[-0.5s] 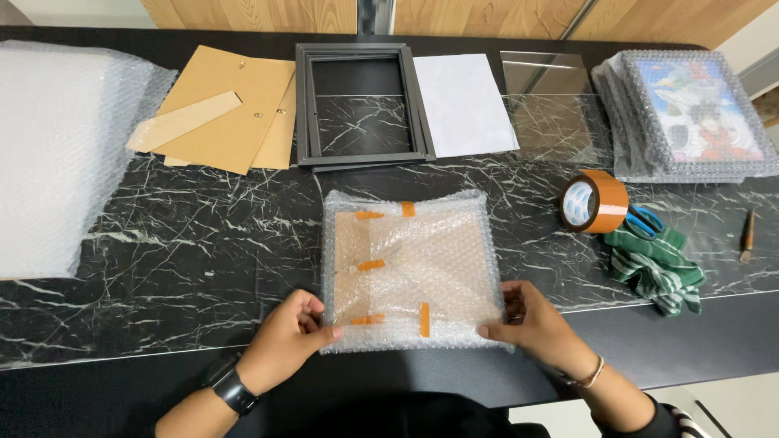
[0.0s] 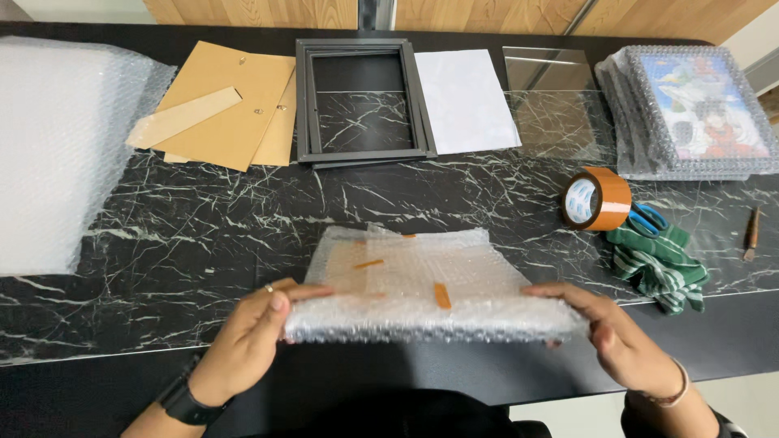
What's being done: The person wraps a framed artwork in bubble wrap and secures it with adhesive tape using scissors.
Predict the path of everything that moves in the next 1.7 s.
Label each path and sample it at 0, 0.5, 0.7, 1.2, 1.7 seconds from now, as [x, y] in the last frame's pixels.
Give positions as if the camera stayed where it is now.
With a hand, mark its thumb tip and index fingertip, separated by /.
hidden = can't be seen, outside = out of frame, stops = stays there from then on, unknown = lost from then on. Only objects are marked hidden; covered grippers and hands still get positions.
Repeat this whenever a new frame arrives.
bubble-wrapped framed artwork with orange tape: [426, 288] [428, 212] [425, 195] [408, 264] [407, 265]
left hand: [281, 296]/[332, 291] [334, 199]/[308, 224] [330, 174]/[321, 171] [337, 220]/[324, 224] [356, 224]/[353, 193]
right hand: [596, 334]/[526, 294] [530, 205]/[532, 213] [511, 195]/[505, 195] [473, 243]/[492, 221] [448, 233]/[462, 198]

